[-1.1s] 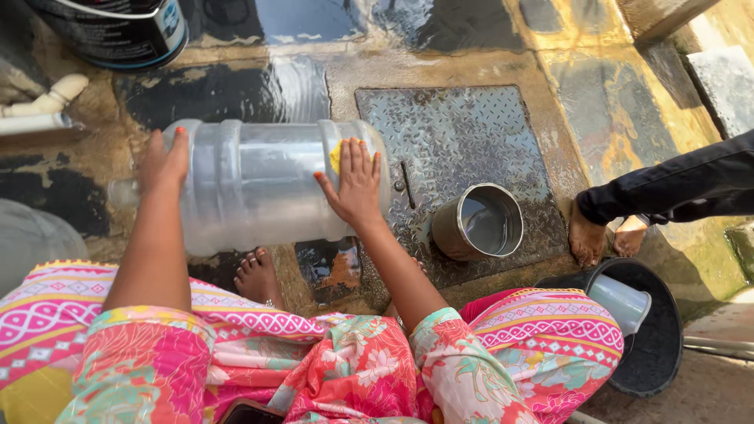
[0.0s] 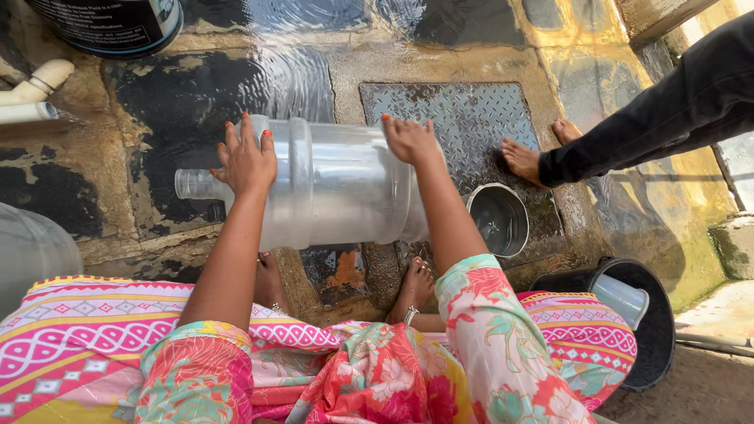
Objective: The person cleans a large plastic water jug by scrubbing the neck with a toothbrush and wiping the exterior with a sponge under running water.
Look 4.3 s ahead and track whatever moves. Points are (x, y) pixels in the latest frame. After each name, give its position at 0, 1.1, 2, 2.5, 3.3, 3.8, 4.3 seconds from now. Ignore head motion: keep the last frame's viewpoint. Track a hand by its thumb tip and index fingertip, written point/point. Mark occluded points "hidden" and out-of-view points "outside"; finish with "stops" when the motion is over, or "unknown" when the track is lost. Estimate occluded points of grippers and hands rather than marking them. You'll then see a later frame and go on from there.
large clear plastic water jug: (324, 183) (331, 179) (339, 187) stops
yellow sponge: hidden hidden hidden (374, 153) (303, 203) (346, 161) (397, 152)
left hand: (268, 135)/(244, 115) (267, 124)/(247, 110) (249, 160)/(242, 146) (274, 150)/(258, 151) (264, 138)/(264, 145) stops
right hand: (385, 119)/(395, 119) (312, 180)/(353, 139) (437, 173)/(456, 180) (340, 178)/(365, 146) (306, 252)/(292, 205) (306, 200)/(332, 148) (364, 175)/(385, 135)

